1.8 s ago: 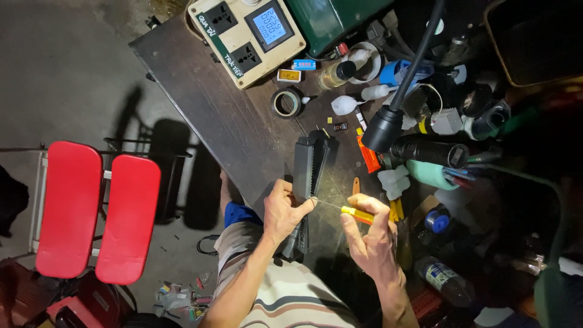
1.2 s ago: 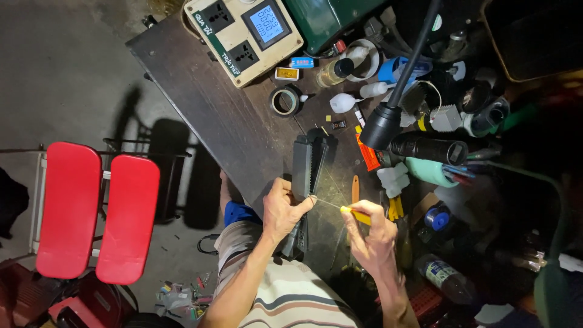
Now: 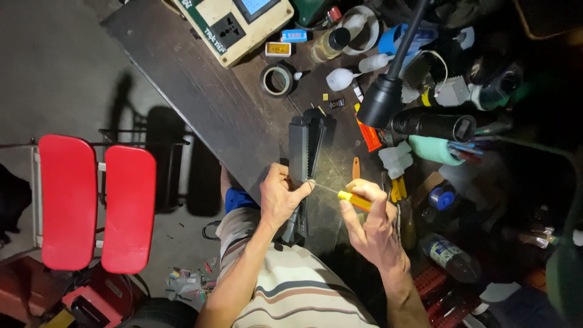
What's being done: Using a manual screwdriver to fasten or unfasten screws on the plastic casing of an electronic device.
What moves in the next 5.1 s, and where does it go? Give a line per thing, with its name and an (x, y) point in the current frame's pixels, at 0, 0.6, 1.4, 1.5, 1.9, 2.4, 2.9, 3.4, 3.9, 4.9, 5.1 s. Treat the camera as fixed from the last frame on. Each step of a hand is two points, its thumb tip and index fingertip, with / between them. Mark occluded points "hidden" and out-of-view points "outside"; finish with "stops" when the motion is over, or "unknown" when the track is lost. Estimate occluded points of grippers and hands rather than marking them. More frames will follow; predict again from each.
right hand: (341, 200)/(353, 190) (347, 201)/(352, 189) (342, 199)/(355, 197) (341, 197)/(359, 204) (339, 199)/(348, 195) (344, 201)/(353, 196) (338, 205)/(349, 202) (342, 200)/(349, 200) (336, 196)/(359, 203) (336, 199)/(351, 202) (337, 198)/(360, 210)

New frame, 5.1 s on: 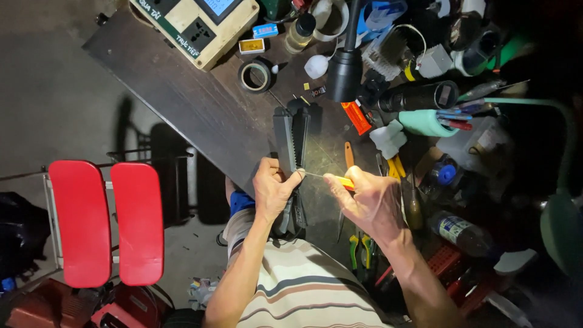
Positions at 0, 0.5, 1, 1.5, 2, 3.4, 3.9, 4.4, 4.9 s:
black hair straightener: (292, 169) (292, 171) (292, 170) (291, 169) (292, 170) (273, 184) (274, 184) (279, 185) (284, 192)
yellow and orange screwdriver: (336, 179) (334, 180) (334, 178) (334, 181) (338, 180) (335, 137) hidden hidden hidden
left hand: (301, 175)/(284, 168) (301, 175)/(283, 168) (300, 175)/(283, 169) (301, 175)/(283, 168) (300, 175)/(283, 169) (276, 162)/(268, 167) (279, 156)/(267, 175) (271, 162)/(281, 169) (265, 163)/(297, 170)
right hand: (326, 183)/(351, 193) (328, 185)/(339, 183) (327, 180)/(345, 185) (325, 185)/(340, 180) (327, 179)/(342, 177) (323, 133)/(324, 128) (317, 117)/(320, 113) (312, 109)/(318, 101) (336, 119)/(338, 122)

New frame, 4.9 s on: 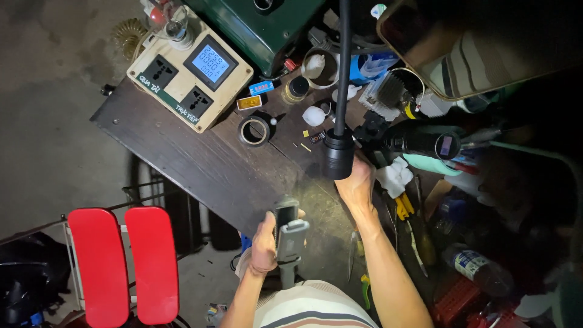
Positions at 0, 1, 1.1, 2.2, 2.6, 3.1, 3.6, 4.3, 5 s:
yellow and orange screwdriver: hidden (309, 154) (308, 153) (312, 185) (303, 201) (303, 196) (334, 203) (312, 228) (316, 216)
left hand: (268, 212)/(301, 215) (288, 218)/(284, 206) (291, 216)/(283, 204) (288, 213)/(279, 203) (290, 213)/(280, 203) (291, 212)/(282, 201) (285, 211)/(276, 193) (284, 212)/(275, 190) (284, 211)/(275, 188)
right hand: (338, 161)/(340, 164) (298, 148)/(295, 143) (295, 148)/(295, 143) (297, 180)/(300, 180) (290, 200)/(292, 205) (287, 199)/(294, 203) (323, 208)/(320, 192) (313, 239)/(321, 231) (322, 223)/(329, 220)

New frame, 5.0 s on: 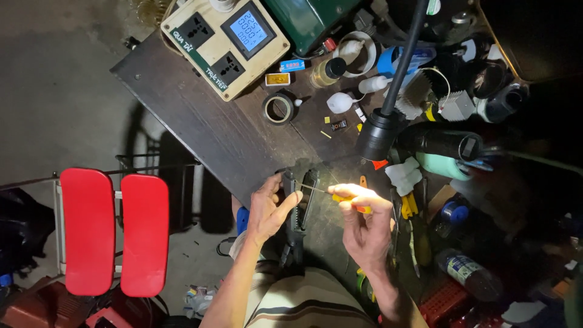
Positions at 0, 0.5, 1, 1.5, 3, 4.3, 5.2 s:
yellow and orange screwdriver: (342, 198) (332, 204) (329, 205) (331, 200) (327, 201) (329, 203) (333, 205)
right hand: (345, 206)/(354, 203) (317, 207)/(328, 204) (319, 207)/(324, 197) (323, 199)/(334, 202) (324, 207)/(336, 204) (324, 209)/(337, 209) (320, 204)/(349, 218)

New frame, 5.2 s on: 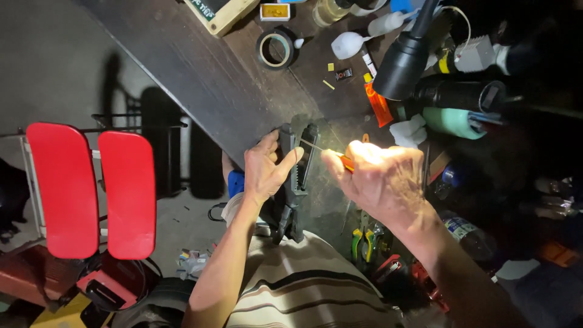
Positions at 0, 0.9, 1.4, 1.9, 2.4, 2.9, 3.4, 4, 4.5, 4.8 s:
right hand: (324, 157)/(356, 172) (326, 166)/(341, 160) (323, 156)/(351, 158) (328, 156)/(352, 163) (327, 155)/(345, 161) (326, 161)/(336, 159) (327, 160)/(351, 161) (334, 154)/(361, 167) (332, 155)/(351, 167) (325, 152)/(352, 167)

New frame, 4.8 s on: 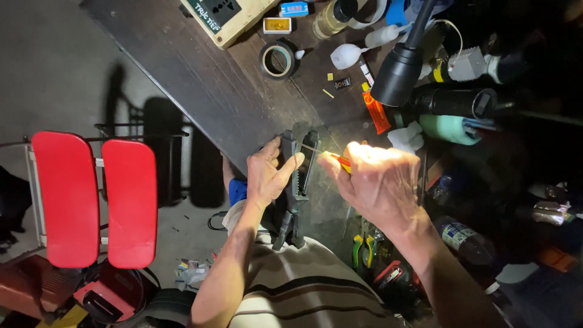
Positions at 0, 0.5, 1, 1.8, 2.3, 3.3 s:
right hand: (326, 157)/(353, 172) (328, 161)/(342, 162) (327, 157)/(349, 167) (329, 156)/(351, 169) (329, 162)/(342, 162) (326, 155)/(348, 164)

